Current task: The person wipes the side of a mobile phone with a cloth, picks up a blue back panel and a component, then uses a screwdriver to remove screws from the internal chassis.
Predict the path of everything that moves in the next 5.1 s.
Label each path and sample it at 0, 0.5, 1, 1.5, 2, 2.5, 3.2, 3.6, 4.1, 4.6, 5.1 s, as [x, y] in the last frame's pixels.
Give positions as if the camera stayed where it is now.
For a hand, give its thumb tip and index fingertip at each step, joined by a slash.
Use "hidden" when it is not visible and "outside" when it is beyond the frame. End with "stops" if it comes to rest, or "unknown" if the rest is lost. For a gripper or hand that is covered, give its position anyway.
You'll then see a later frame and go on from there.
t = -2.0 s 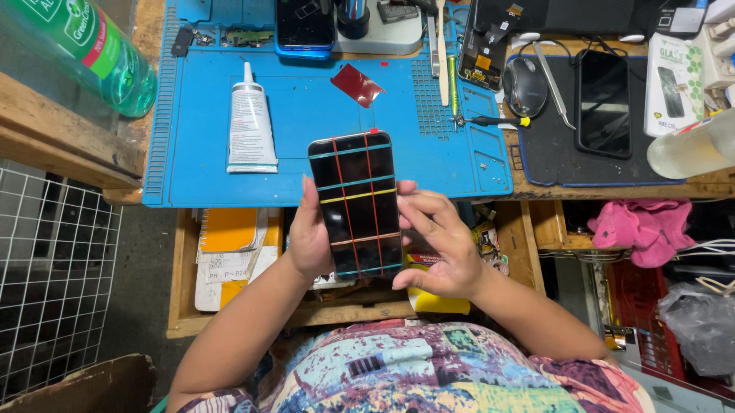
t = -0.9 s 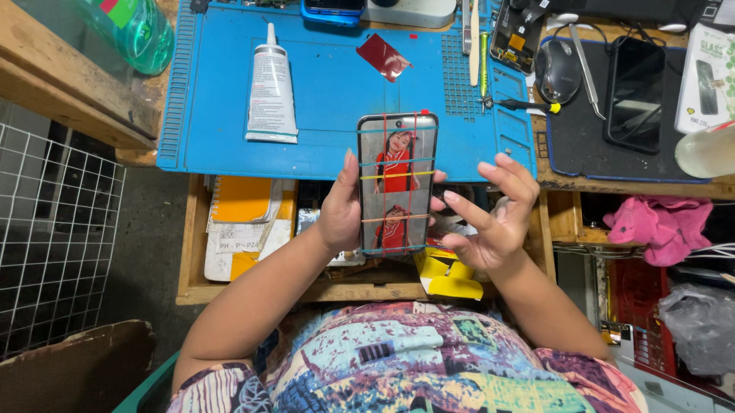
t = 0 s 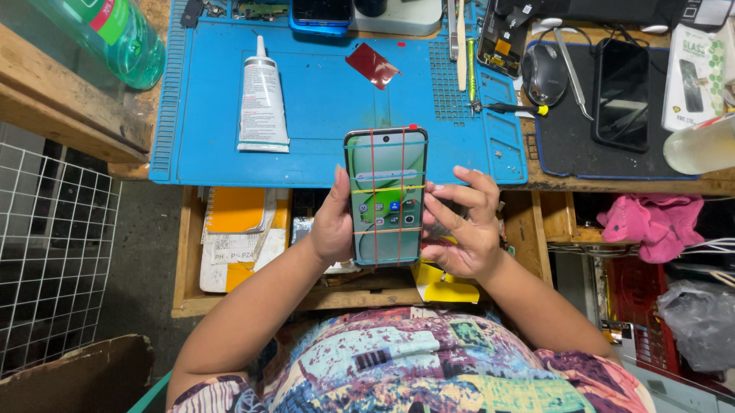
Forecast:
phone wrapped in rubber bands: [386, 197] [384, 204] [390, 174] [395, 187] [379, 183] [378, 185] [377, 200] stops
pink cloth: [651, 226] [651, 226] [651, 226] [651, 226] [651, 217] [574, 186] [500, 232] [493, 235] [577, 226] [673, 219] [665, 220]
clear bottle of liquid: [703, 146] [703, 146] [703, 146] [703, 146] [703, 146] [703, 146] [703, 146] [703, 146] [703, 146] [703, 146] outside
left hand: [334, 166]/[421, 177] [332, 170]/[413, 177] [339, 168]/[368, 128] [415, 222]/[390, 138] [396, 209]/[392, 146] [391, 214]/[392, 147] [386, 236]/[401, 158] [376, 235]/[401, 161] [379, 227]/[400, 157] stops
right hand: [421, 256]/[425, 199] [420, 270]/[427, 206] [397, 266]/[419, 174] [472, 255]/[494, 221] [622, 223]/[639, 227] [592, 209]/[596, 195] [444, 220]/[457, 210] [468, 240]/[476, 213] [725, 193]/[667, 173] outside outside

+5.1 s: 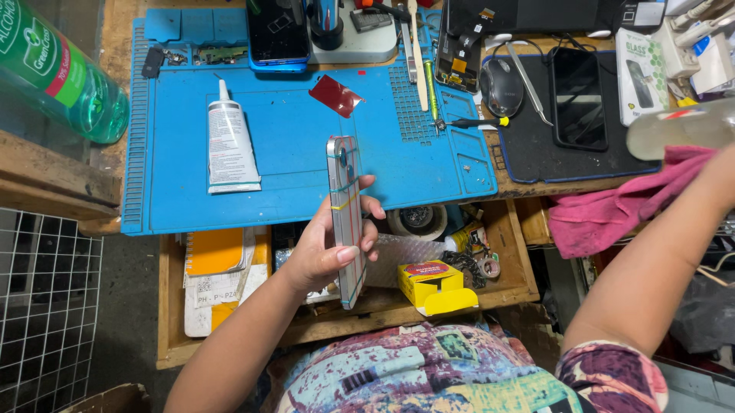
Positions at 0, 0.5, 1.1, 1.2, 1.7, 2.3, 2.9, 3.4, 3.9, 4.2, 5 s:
phone wrapped in rubber bands: [346, 220] [346, 219] [347, 218] [348, 218] [352, 219] [362, 233] [363, 238] [361, 236] [358, 239] [360, 244] [355, 237]
pink cloth: [626, 209] [632, 205] [614, 207] [614, 208] [611, 205] [490, 217] [494, 219] [489, 221] [480, 222] [487, 224] [479, 229]
clear bottle of liquid: [685, 130] [711, 139] [663, 127] [658, 130] [653, 128] [612, 145] stops
left hand: [351, 252]/[369, 178] [350, 249]/[369, 177] [349, 250]/[369, 179] [351, 249]/[370, 179] [355, 248]/[373, 179] [365, 263]/[386, 207] [356, 266]/[391, 206] [353, 267]/[391, 218] [354, 268]/[392, 210] [352, 275]/[395, 211] [345, 267]/[386, 213]
right hand: outside outside [728, 68]/[714, 51] [721, 71]/[709, 54] [687, 92]/[693, 72] [410, 221]/[396, 203] [397, 212]/[387, 200] [395, 225]/[395, 221] [386, 235]/[378, 227] [401, 223]/[399, 212] [387, 252]/[375, 230]

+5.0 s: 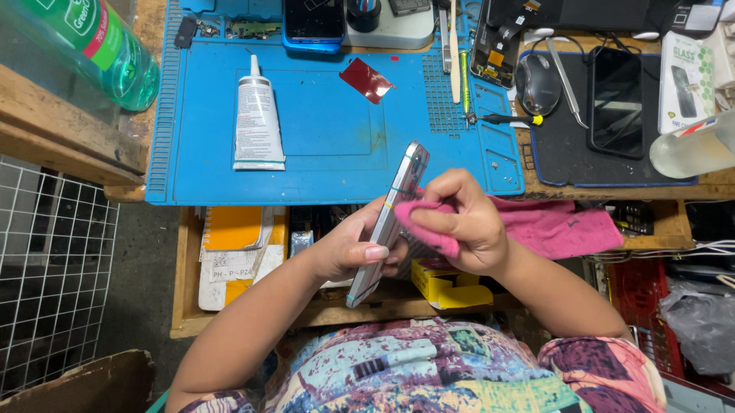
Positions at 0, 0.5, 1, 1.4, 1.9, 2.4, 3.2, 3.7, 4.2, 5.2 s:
phone wrapped in rubber bands: [387, 224] [385, 220] [382, 219] [391, 232] [393, 235] [397, 241] [410, 201] [407, 191] [398, 188] [391, 182]
pink cloth: [528, 225] [525, 226] [521, 227] [531, 226] [536, 228] [536, 229] [538, 194] [538, 233] [545, 241] [696, 216]
left hand: [377, 253]/[418, 203] [372, 248]/[416, 207] [369, 242]/[420, 202] [369, 264]/[422, 206] [369, 274]/[425, 197] [376, 280]/[422, 202] [420, 258]/[389, 161] [421, 248]/[381, 155] [417, 243]/[381, 153] [414, 236]/[378, 148]
right hand: [418, 242]/[410, 218] [416, 230]/[420, 215] [407, 244]/[397, 232] [423, 212]/[425, 197] [433, 224]/[440, 213] [430, 225]/[434, 222] [566, 161]/[567, 147] [543, 220]/[560, 201] [536, 259]/[567, 225] [685, 217]/[716, 223]

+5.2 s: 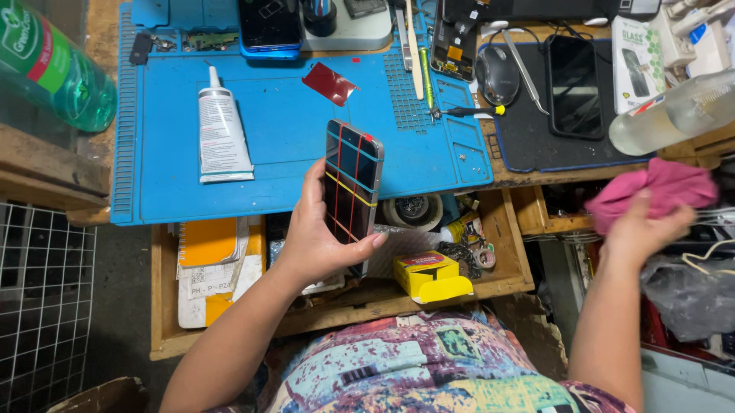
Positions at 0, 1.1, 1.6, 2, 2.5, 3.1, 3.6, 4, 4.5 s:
phone wrapped in rubber bands: [353, 189] [377, 167] [549, 129] [612, 108] [467, 113] [615, 42] [591, 85] [580, 78] [574, 65]
pink cloth: [652, 193] [593, 204] stops
left hand: [380, 241]/[336, 156] [378, 184]/[358, 137] [274, 155]/[263, 185] [225, 155]/[213, 133] [221, 142]/[222, 129] [224, 150]/[197, 103] [222, 152]/[202, 109] [218, 154]/[197, 111] [242, 68]/[221, 32]
right hand: [644, 194]/[672, 197] [409, 190]/[391, 157] [571, 157]/[562, 128] [630, 139]/[621, 111] [495, 132]/[479, 104] [644, 65]/[642, 39] [618, 94]/[614, 71] [602, 91]/[616, 73] [545, 100]/[607, 78]

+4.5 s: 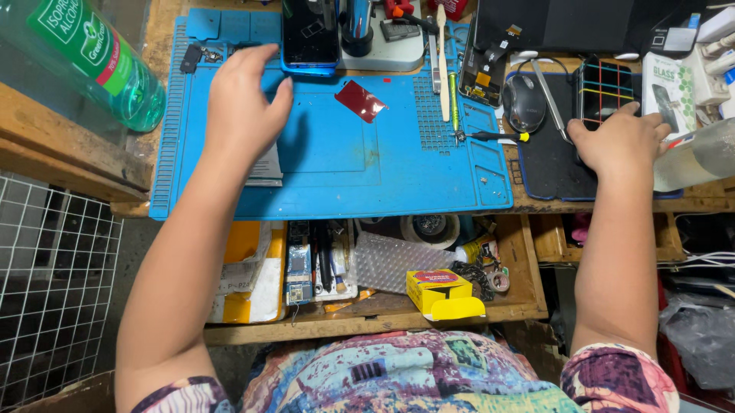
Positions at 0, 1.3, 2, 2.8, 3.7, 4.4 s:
phone wrapped in rubber bands: [605, 96] [601, 113] stops
blue-purple phone back panel: [309, 30] [295, 18] [330, 144] [441, 136] [444, 145] [381, 209]
small SIM card tray: hidden hidden hidden [316, 140] hidden [335, 121]
left hand: [288, 81]/[273, 47] [312, 43]/[284, 7] [272, 157]/[323, 165] [315, 151]/[314, 146] [326, 133]/[330, 125] [382, 222]/[385, 200]
right hand: [573, 128]/[638, 111] [497, 160]/[502, 126] [365, 169]/[362, 133] [455, 141]/[457, 119] [455, 142]/[449, 111] [396, 209]/[391, 166]

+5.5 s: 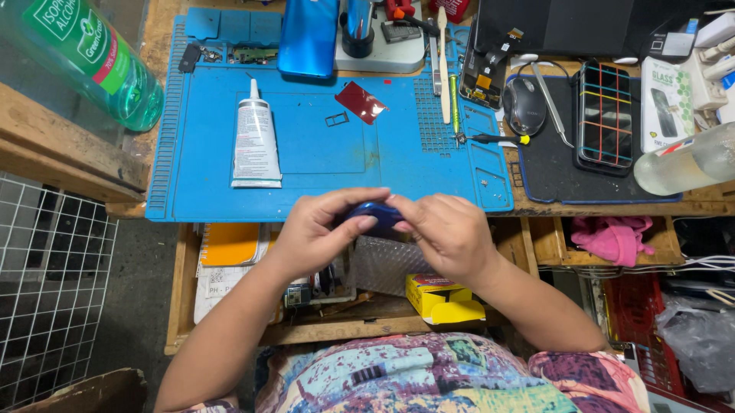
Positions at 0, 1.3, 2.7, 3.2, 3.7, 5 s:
clear bottle of liquid: [689, 161] [689, 161] [689, 161] [689, 161] outside outside
blue-purple phone back panel: [377, 218] [395, 196] [396, 202] stops
left hand: [369, 221]/[383, 194] [362, 200]/[362, 182] [363, 206]/[363, 189] stops
right hand: [399, 226]/[389, 197] [429, 192]/[439, 149] outside unknown

